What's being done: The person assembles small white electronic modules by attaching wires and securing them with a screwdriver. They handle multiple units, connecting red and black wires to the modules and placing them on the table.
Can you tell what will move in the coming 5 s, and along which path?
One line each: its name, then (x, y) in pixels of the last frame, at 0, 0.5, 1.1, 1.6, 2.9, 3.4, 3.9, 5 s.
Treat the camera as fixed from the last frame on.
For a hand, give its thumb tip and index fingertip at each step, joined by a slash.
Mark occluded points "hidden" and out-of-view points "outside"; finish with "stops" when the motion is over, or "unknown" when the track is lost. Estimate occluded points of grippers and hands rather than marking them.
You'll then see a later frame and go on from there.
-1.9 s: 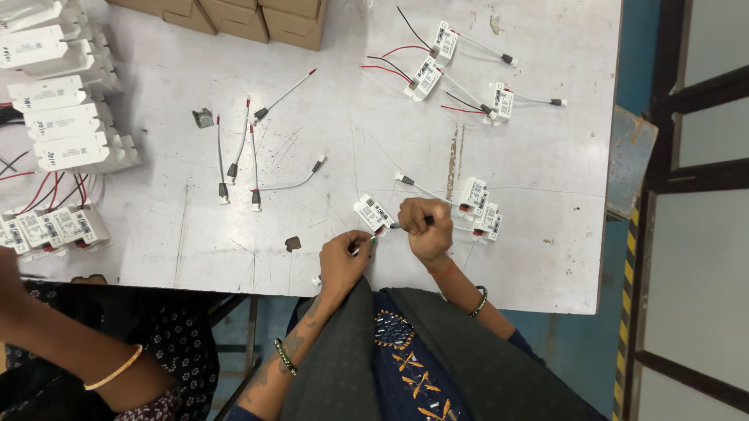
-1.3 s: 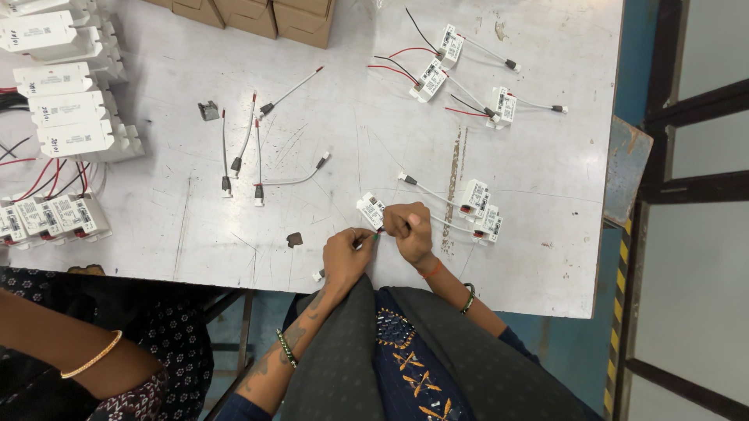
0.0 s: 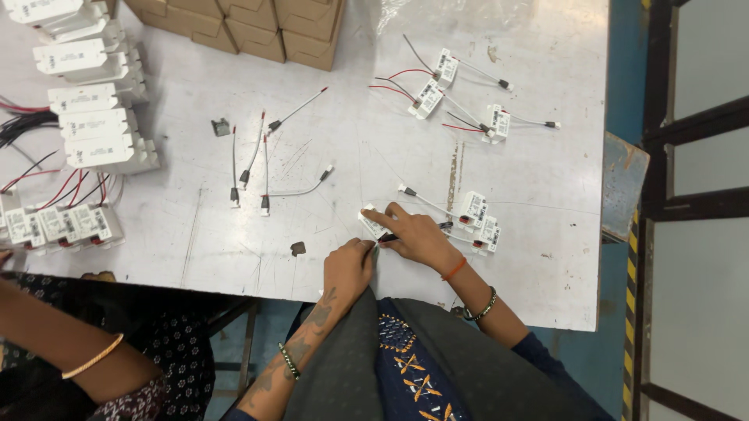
black screwdriver: (412, 233) (434, 227) (509, 196) (491, 196) (500, 204) (496, 201) (463, 193) (413, 230)
white module with grey cable: (376, 222) (403, 209) (486, 174) (462, 176) (476, 187) (474, 188) (452, 193) (475, 187)
white module with red and black wires: (101, 223) (101, 223) (101, 223) (101, 223) hidden (219, 243) (378, 234) (383, 229)
white module with red and black wires: (80, 225) (80, 225) (80, 225) (80, 225) hidden (189, 246) (367, 218) (365, 217)
left hand: (372, 251)/(372, 247) (355, 253)/(360, 239) (302, 209)/(299, 198) (304, 220)/(304, 213) (181, 197)/(106, 198) (231, 234)/(166, 222) (389, 239)/(376, 199) (264, 202)/(244, 188)
right hand: (382, 246)/(363, 210) (394, 233)/(401, 191) (466, 178)/(496, 162) (445, 186)/(472, 160) (464, 190)/(481, 173) (460, 188)/(472, 170) (437, 186)/(445, 171) (382, 251)/(378, 194)

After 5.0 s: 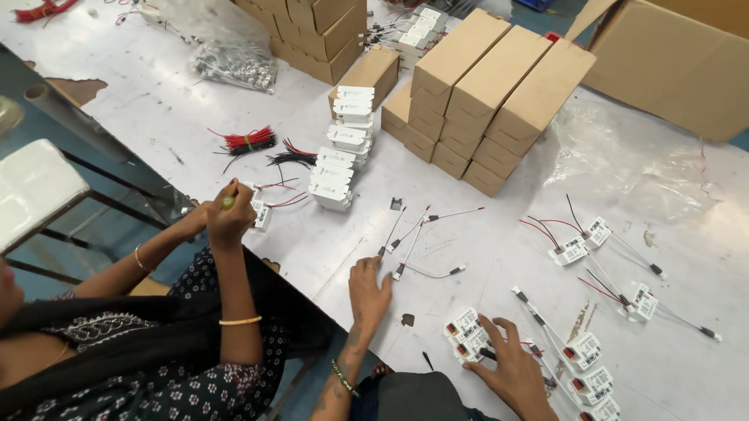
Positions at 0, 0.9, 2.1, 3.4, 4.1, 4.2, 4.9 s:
black screwdriver: (503, 364) (505, 376) (520, 386) (518, 367) stops
white module with red and black wires: (475, 346) (477, 347) (479, 348) (488, 338) stops
grey cable with white connector: (392, 233) (389, 225) (430, 343) (465, 349) stops
left hand: (389, 274)/(381, 256) (393, 224)/(393, 225) (442, 345)/(445, 337) (471, 349)/(471, 343) (472, 347)/(472, 343) stops
right hand: (466, 367)/(482, 313) (473, 369)/(487, 333) (477, 374)/(501, 337) (489, 343)/(487, 339) (490, 346)/(488, 341) stops

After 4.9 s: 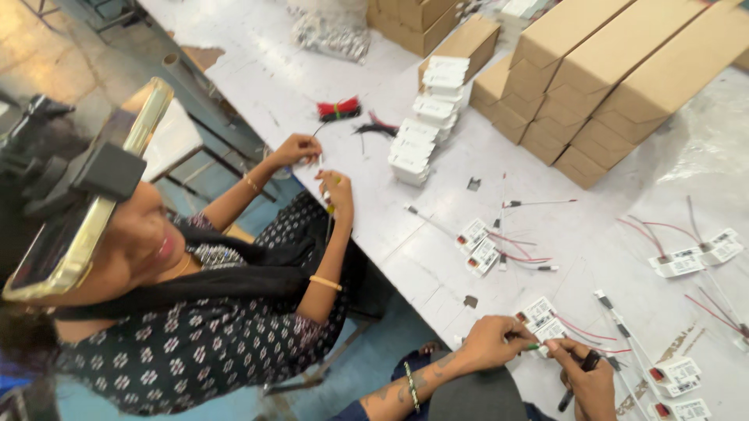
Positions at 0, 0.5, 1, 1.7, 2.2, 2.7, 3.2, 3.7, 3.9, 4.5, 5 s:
black screwdriver: (579, 378) (587, 377) (581, 385) (529, 389) outside outside (541, 403) (539, 383) (536, 396) (552, 402) (555, 401)
white module with red and black wires: (549, 336) (544, 341) (539, 347) (559, 342) (559, 342) (535, 352) (519, 353) stops
grey cable with white connector: (521, 344) (489, 347) (474, 329) (489, 378) outside (454, 385) (458, 347) (474, 346) (476, 347) (469, 343) (469, 343)
left hand: (530, 345)/(533, 341) (514, 346)/(513, 344) (485, 325)/(483, 325) (472, 371)/(470, 367) outside (479, 381)/(480, 377) (484, 353)/(484, 349) (496, 353)/(496, 348) stops
right hand: (551, 348)/(550, 343) (546, 349)/(546, 346) (556, 352)/(555, 354) (500, 388)/(496, 386) outside (535, 391)/(566, 362) (507, 371)/(540, 343) (508, 355)/(508, 356) (520, 361)/(511, 361) (518, 370)/(533, 348) (522, 373)/(536, 348)

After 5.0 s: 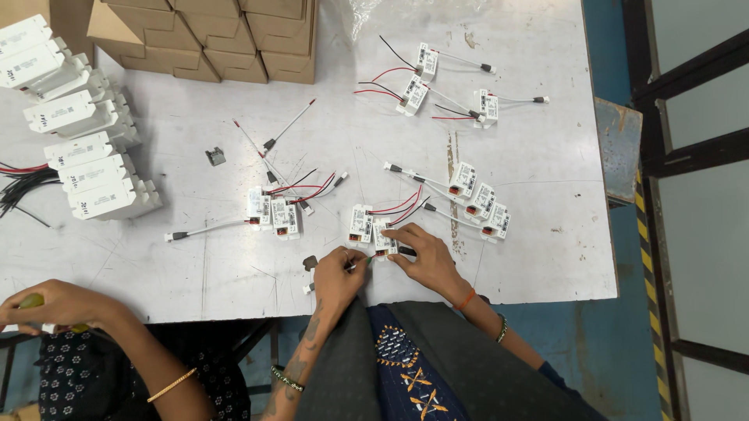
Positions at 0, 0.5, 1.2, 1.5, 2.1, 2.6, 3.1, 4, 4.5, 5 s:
black screwdriver: (421, 255) (423, 251) (428, 240) (415, 243) (407, 244) (408, 239) (419, 245) (429, 260) (502, 284) (530, 246)
white module with red and black wires: (384, 237) (384, 236) (389, 234) (389, 234) (389, 234) (389, 234) (389, 234) (399, 239) (470, 256) (464, 251)
grey cable with white connector: (343, 272) (342, 264) (352, 264) (354, 265) (357, 268) (360, 269) (362, 270) (353, 274) (410, 268) (414, 259)
left hand: (365, 261)/(363, 259) (375, 255)/(370, 256) (380, 256)/(374, 255) (382, 255)/(378, 255) (383, 253)/(379, 253) (385, 250)/(382, 250) (386, 254)/(383, 252) (369, 274)/(379, 264) (386, 278)/(389, 269) (384, 267)/(385, 252)
right hand: (390, 259)/(384, 232) (390, 256)/(384, 232) (451, 216)/(418, 241) (435, 227)/(418, 252) (418, 237)/(414, 255) (420, 233)/(422, 246) (441, 239)/(429, 258) (389, 261)/(403, 220) (448, 268)/(484, 237) (483, 232)/(504, 207)

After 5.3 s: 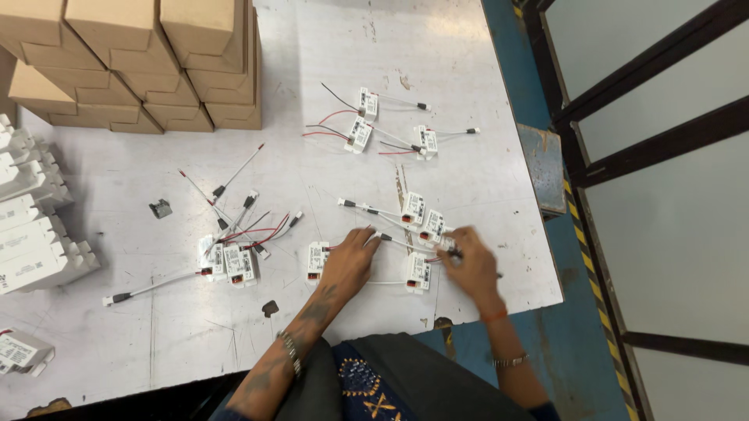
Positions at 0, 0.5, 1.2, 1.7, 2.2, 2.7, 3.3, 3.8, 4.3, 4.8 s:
black screwdriver: (472, 262) (454, 253) (421, 245) (405, 238) (392, 234) (389, 233) (390, 236) (389, 234) (402, 246) (411, 258)
white module with grey cable: (413, 209) (416, 208) (430, 199) (119, 163) outside outside outside outside outside hidden
white module with grey cable: (433, 227) (435, 219) (433, 212) (173, 152) outside outside outside outside outside hidden
white module with grey cable: (449, 246) (439, 241) (434, 222) (211, 150) outside (1, 327) (10, 327) (18, 314) (16, 320) hidden
left hand: (362, 257)/(376, 239) (421, 250)/(423, 225) (442, 195)/(442, 197) (152, 173)/(169, 166) outside (2, 329)/(7, 325) (21, 353)/outside (14, 346)/outside (188, 274)/(147, 261) (256, 260)/(185, 238)
right hand: (432, 252)/(441, 237) (436, 242)/(444, 227) (398, 227)/(402, 218) (382, 226)/(384, 218) (373, 232)/(372, 222) (367, 231)/(367, 220) (373, 236)/(372, 226) (372, 235)/(371, 226) (372, 245)/(373, 236) (378, 254)/(379, 243)

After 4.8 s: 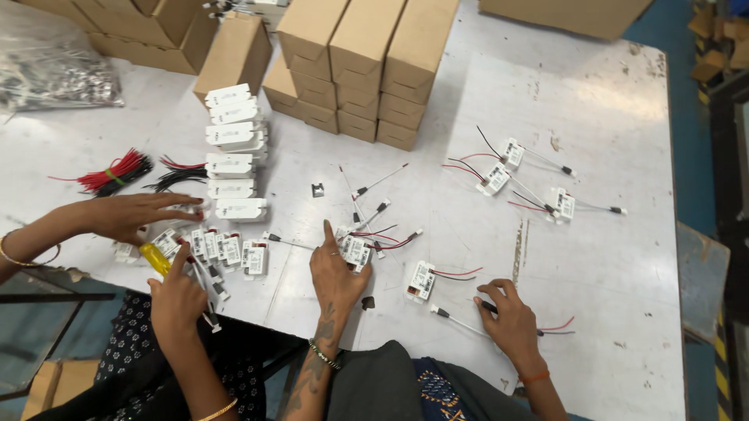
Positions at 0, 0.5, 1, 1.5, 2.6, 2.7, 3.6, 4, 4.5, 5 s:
black screwdriver: (509, 319) (507, 319) (507, 315) (506, 315) (476, 303) (502, 296) (564, 330) (545, 350) (535, 355) (576, 356)
white module with wires and grey cable: (344, 244) (351, 270) (332, 277) (332, 277) (463, 271) (480, 258) (517, 237) stops
white module with red and black wires: (358, 254) (357, 291) (331, 297) stops
left hand: (367, 263)/(323, 224) (362, 304)/(335, 258) (325, 309)/(303, 258) (299, 298)/(293, 281) (459, 296)/(456, 251) (450, 284)/(451, 246) (411, 310)/(423, 265) (421, 309)/(424, 267) (390, 311)/(394, 274) (318, 321)/(309, 283)
right hand: (477, 301)/(480, 291) (474, 303)/(478, 293) (473, 299)/(476, 289) (471, 300)/(475, 290) (454, 280)/(453, 263) (486, 265)/(482, 258) (525, 304)/(535, 294) (498, 332)/(511, 309) (493, 349)/(503, 312) (540, 332)/(552, 311)

